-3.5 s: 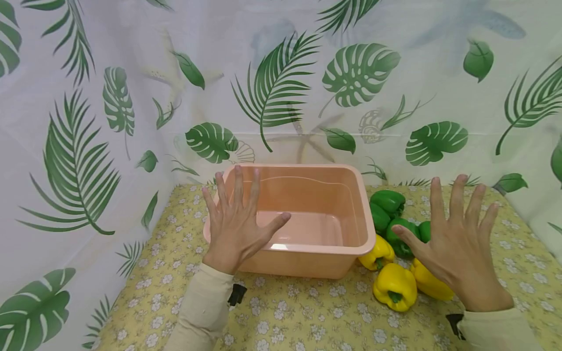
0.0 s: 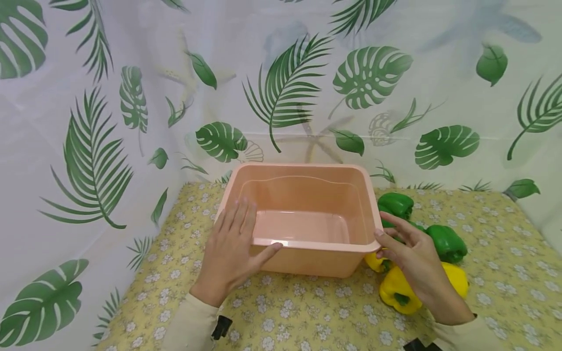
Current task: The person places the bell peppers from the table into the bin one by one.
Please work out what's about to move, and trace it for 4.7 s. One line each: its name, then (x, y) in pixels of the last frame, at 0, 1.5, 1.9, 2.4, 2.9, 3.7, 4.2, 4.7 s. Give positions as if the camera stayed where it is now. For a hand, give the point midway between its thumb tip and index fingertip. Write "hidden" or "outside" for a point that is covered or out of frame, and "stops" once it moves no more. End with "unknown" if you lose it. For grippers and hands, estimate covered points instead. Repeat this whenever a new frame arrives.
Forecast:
right hand: (377, 215) (428, 197) (451, 193) (456, 207) (453, 222) (445, 233) (445, 234) (450, 233)

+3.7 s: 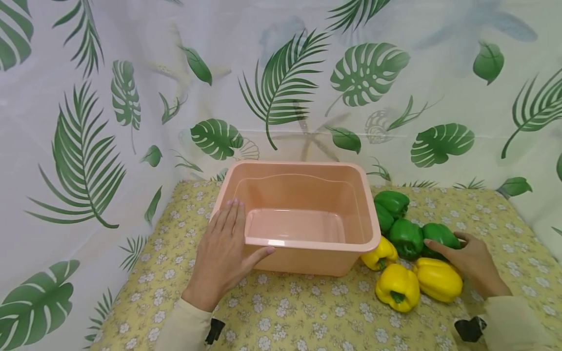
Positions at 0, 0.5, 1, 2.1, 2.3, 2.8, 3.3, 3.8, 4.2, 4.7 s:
green bell pepper: (440, 240) (441, 241) (444, 240) (447, 216) (444, 210) (431, 194) (416, 185) (402, 184) (390, 184) (381, 186)
right hand: (440, 231) (440, 232) (445, 231) (447, 210) (444, 204) (432, 190) (418, 183) (404, 182) (393, 182) (385, 183)

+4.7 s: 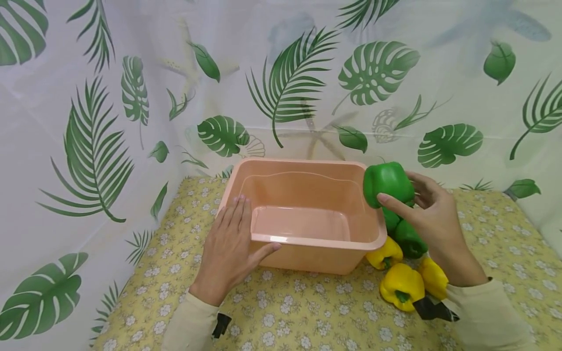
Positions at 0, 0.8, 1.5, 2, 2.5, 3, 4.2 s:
green bell pepper: (388, 185) (378, 188) (373, 193) (370, 195) (263, 229) stops
right hand: (392, 183) (382, 186) (376, 189) (375, 191) (386, 185) (403, 181) (431, 196)

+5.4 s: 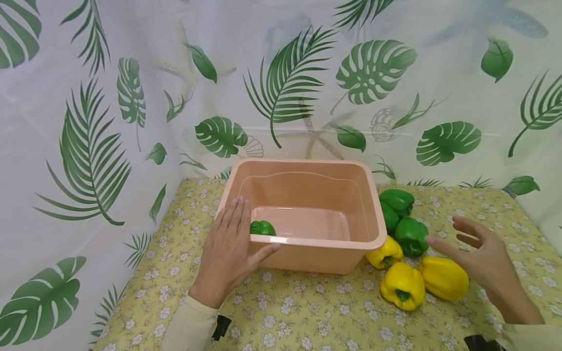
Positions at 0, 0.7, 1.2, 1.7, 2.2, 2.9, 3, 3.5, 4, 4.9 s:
right hand: (437, 221) (438, 238) (439, 245) (439, 250) (440, 253) stops

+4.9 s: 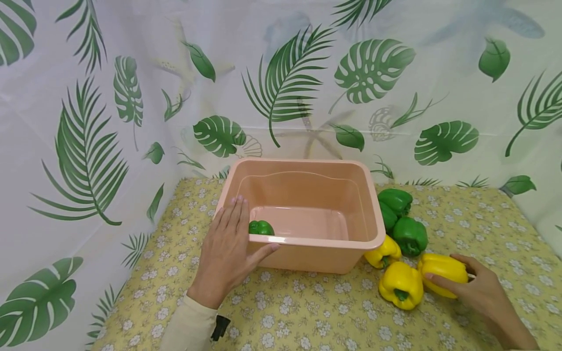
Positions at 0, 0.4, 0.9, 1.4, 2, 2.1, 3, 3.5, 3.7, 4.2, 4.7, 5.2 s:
yellow bell pepper: (443, 275) (445, 271) (446, 263) (446, 253) (444, 240) (444, 239) (434, 222) (427, 213) (424, 210) (415, 203) (405, 197) (397, 195)
right hand: (439, 254) (441, 251) (442, 244) (442, 236) (440, 224) (440, 223) (432, 209) (427, 203) (424, 199) (414, 194) (406, 189) (396, 187)

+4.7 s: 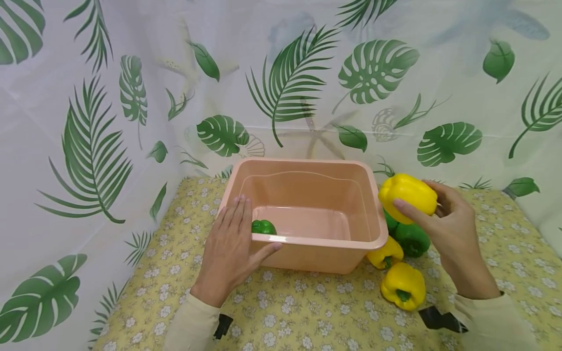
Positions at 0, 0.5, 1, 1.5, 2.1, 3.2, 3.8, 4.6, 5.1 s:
yellow bell pepper: (408, 198) (400, 195) (392, 194) (384, 193) (378, 196) (368, 196) (364, 197) (361, 199) (316, 232)
right hand: (409, 190) (399, 187) (391, 186) (385, 186) (378, 187) (370, 189) stops

